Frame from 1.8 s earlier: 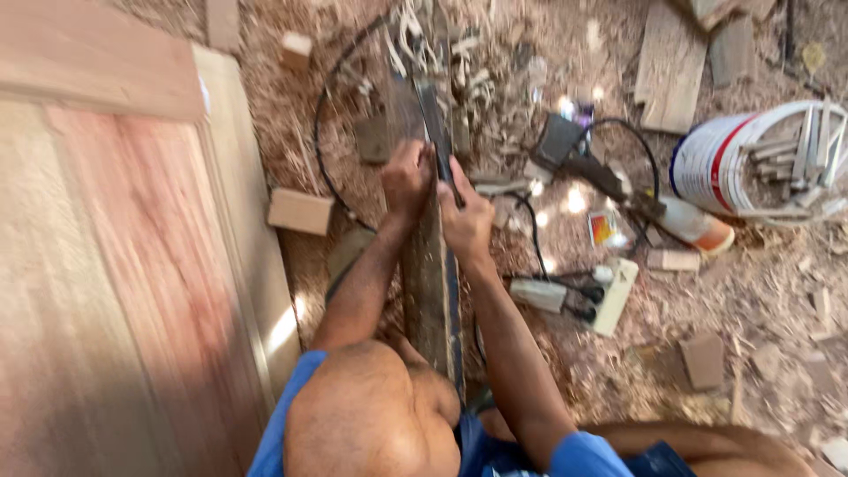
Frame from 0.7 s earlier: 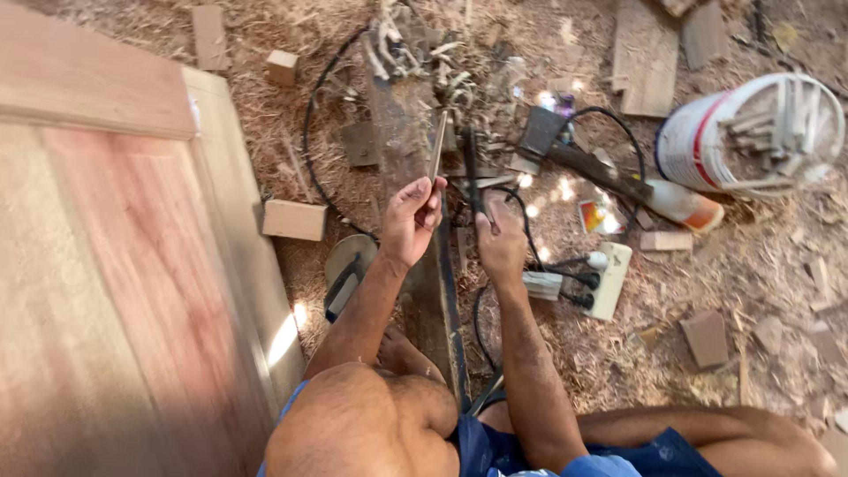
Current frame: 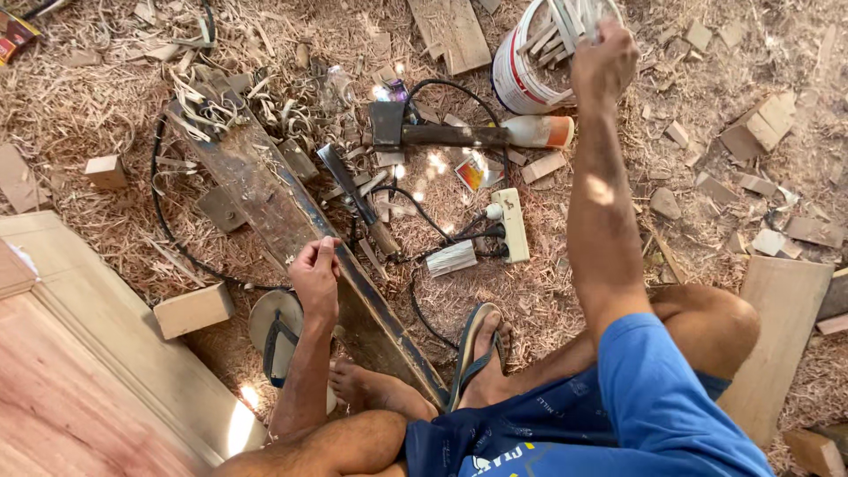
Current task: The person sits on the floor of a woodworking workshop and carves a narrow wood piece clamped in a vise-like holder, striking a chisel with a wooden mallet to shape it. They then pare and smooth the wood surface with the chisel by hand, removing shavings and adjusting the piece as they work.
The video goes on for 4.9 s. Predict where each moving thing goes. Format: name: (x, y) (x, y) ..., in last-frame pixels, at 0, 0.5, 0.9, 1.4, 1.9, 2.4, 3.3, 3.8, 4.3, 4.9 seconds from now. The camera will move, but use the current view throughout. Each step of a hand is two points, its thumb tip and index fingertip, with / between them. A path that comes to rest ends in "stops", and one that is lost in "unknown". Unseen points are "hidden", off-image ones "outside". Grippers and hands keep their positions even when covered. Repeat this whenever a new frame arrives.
long steel chisel with wooden handle: (359, 203) (359, 203) (359, 203) (359, 203) (359, 203) (359, 203) (385, 202) (339, 194) (319, 224) (304, 209)
thin pale wooden peg: hidden hidden hidden hidden hidden (410, 192) (242, 157) (281, 157) (282, 156) (273, 150)
left hand: (329, 240)/(340, 243) (335, 252)/(344, 256) (341, 249)/(349, 253) (346, 249)/(352, 253) (348, 250)/(353, 253) (360, 246)/(349, 232) (240, 173)/(231, 166) (302, 181)/(300, 180) (295, 188)/(295, 197) (291, 188)/(293, 197)
right hand: (598, 27)/(602, 15) (427, 187)/(422, 184) (382, 178)/(367, 164) (383, 210)/(382, 209) (376, 211)/(377, 200) (422, 196)/(422, 191) (406, 235)/(410, 230) (381, 234)/(382, 203) (366, 260)/(362, 231) (356, 238)/(351, 214)

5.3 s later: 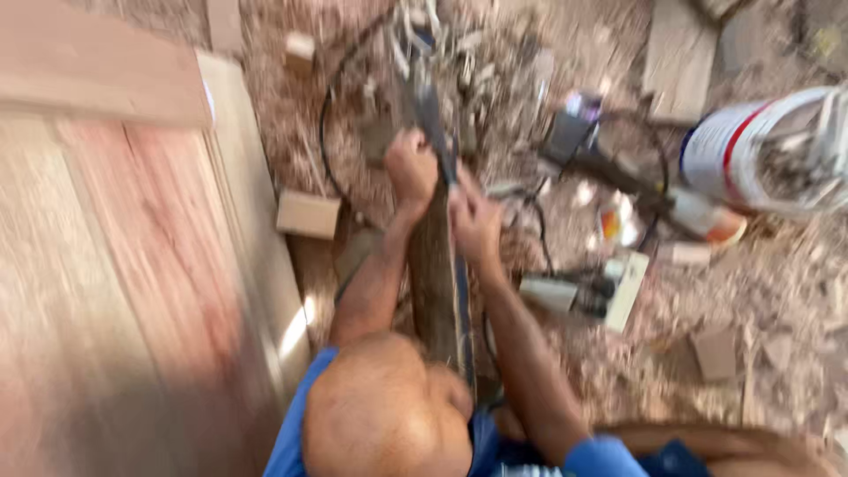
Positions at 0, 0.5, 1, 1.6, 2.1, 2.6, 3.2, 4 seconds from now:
long steel chisel with wooden handle: (441, 148) (455, 189) (456, 192) (450, 176) (479, 172) (450, 187) (448, 178) (451, 158)
left hand: (425, 141)/(423, 147) (426, 142)/(423, 153) (424, 136)/(423, 148) (429, 141)/(424, 151) (437, 139)/(439, 134) (431, 138)/(429, 140) stops
right hand: (461, 200)/(461, 195) (463, 230)/(468, 204) (463, 213)/(466, 188) (458, 202)/(462, 176) (476, 216)/(490, 185) (454, 219)/(466, 189) (450, 209)/(464, 177) (461, 188)/(473, 159)

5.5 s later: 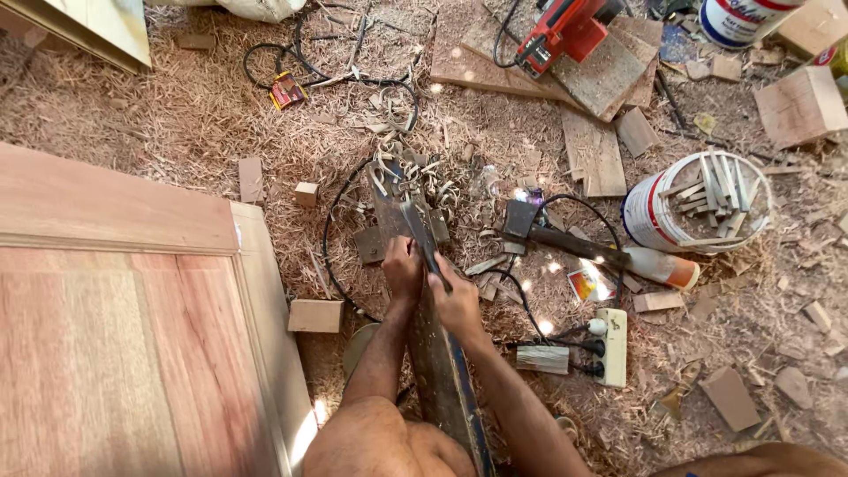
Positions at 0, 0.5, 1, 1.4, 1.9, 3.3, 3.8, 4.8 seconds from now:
long steel chisel with wooden handle: (427, 248) (421, 238) (416, 235) (409, 237) (400, 239) (419, 234) (452, 248) (442, 270)
left hand: (417, 236)/(413, 241) (416, 230)/(412, 236) (417, 224)/(411, 232) (414, 228)/(403, 230) (316, 236)/(316, 233) (410, 228)/(402, 238) (420, 226)/(409, 238) (420, 225)/(410, 236)
right hand: (436, 272)/(443, 247) (427, 261)/(434, 238) (421, 258)/(428, 234) (413, 261)/(421, 238) (398, 258)/(409, 235) (425, 258)/(432, 234) (447, 283)/(464, 255) (446, 302)/(458, 275)

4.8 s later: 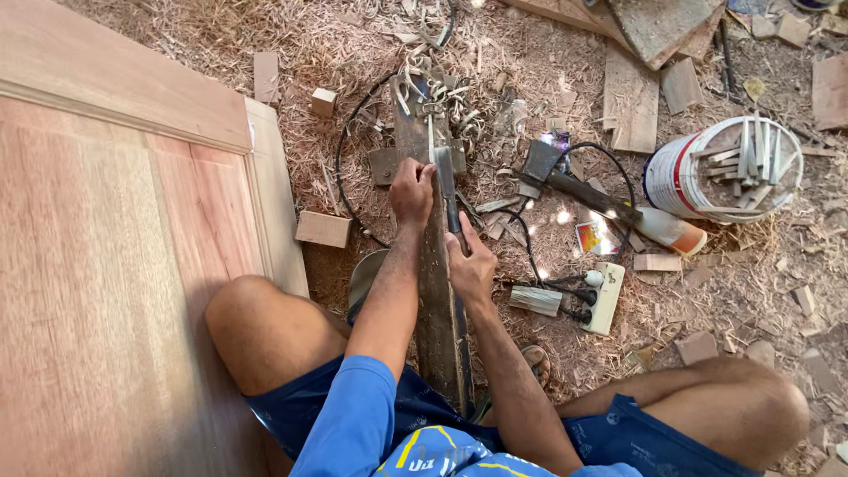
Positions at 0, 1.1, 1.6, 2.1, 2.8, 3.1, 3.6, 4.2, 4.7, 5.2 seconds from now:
long steel chisel with wooden handle: (450, 205) (453, 209) (452, 202) (447, 180) (449, 153) (452, 165) (452, 185) (445, 176) (446, 188) (445, 163)
left hand: (435, 156)/(423, 166) (436, 160)/(429, 166) (437, 162)/(429, 168) (437, 164)/(427, 172) (438, 155)/(425, 170) (439, 153)/(428, 155) (445, 160)/(436, 151) (437, 154)/(425, 149) (436, 156)/(430, 160) (440, 156)/(432, 164)
right hand: (450, 237)/(466, 212) (454, 245)/(469, 223) (454, 234)/(467, 211) (452, 222)/(463, 201) (451, 192)/(462, 170) (453, 195)/(463, 173) (457, 209)/(463, 188) (448, 202)/(457, 181) stops

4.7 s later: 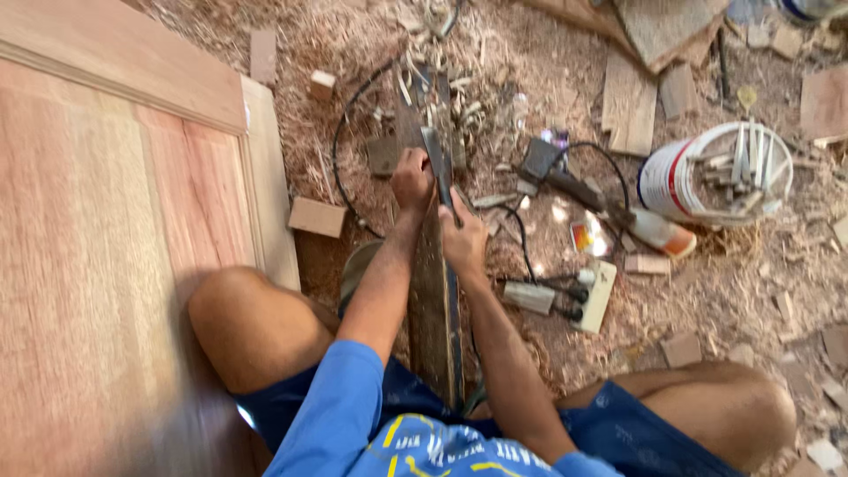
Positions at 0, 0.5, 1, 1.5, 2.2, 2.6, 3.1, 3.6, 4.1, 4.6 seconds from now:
long steel chisel with wooden handle: (443, 183) (442, 157) (446, 173) (446, 169) (447, 199) (446, 183) (446, 192) (445, 161) (465, 172) (445, 198)
right hand: (444, 195)/(455, 173) (445, 193)/(455, 172) (447, 189)/(457, 166) (448, 196)/(460, 173) (450, 225)/(461, 203) (451, 214)/(461, 194) (449, 207)/(460, 184) (449, 192)/(458, 167) (464, 198)/(471, 179) (447, 219)/(456, 197)

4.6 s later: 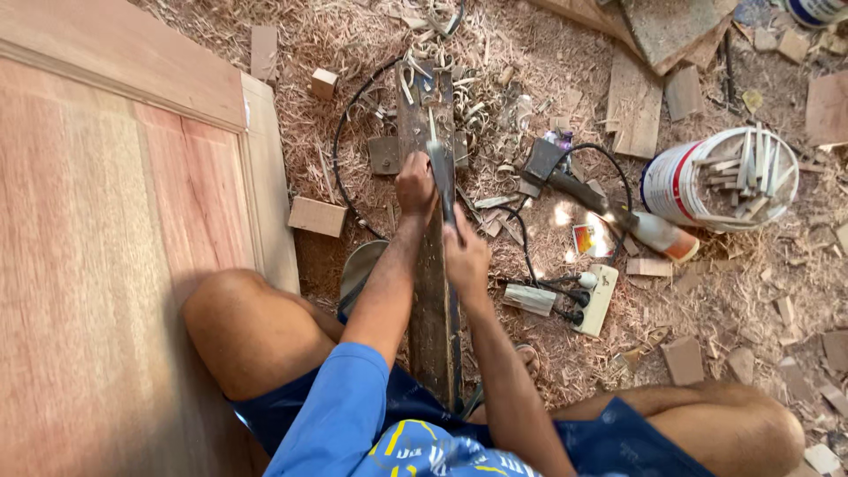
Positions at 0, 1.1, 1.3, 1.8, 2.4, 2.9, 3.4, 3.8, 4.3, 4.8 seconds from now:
long steel chisel with wooden handle: (447, 199) (449, 196) (451, 203) (450, 176) (449, 195) (447, 193) (449, 196) (445, 174) (445, 168) (475, 190)
left hand: (433, 151)/(430, 157) (432, 156)/(432, 159) (432, 157)/(432, 159) (437, 159)/(433, 164) (439, 159)/(433, 165) (435, 159)/(431, 164) (430, 156)/(432, 159) (436, 157)/(431, 162) (437, 151)/(428, 160) (416, 143)/(419, 143)
right hand: (448, 219)/(458, 197) (451, 223)/(460, 201) (453, 221)/(463, 201) (454, 216)/(463, 196) (452, 210)/(460, 189) (450, 226)/(461, 204) (449, 214)/(460, 192) (449, 204)/(459, 185) (449, 196)/(456, 175) (478, 194)/(470, 195)

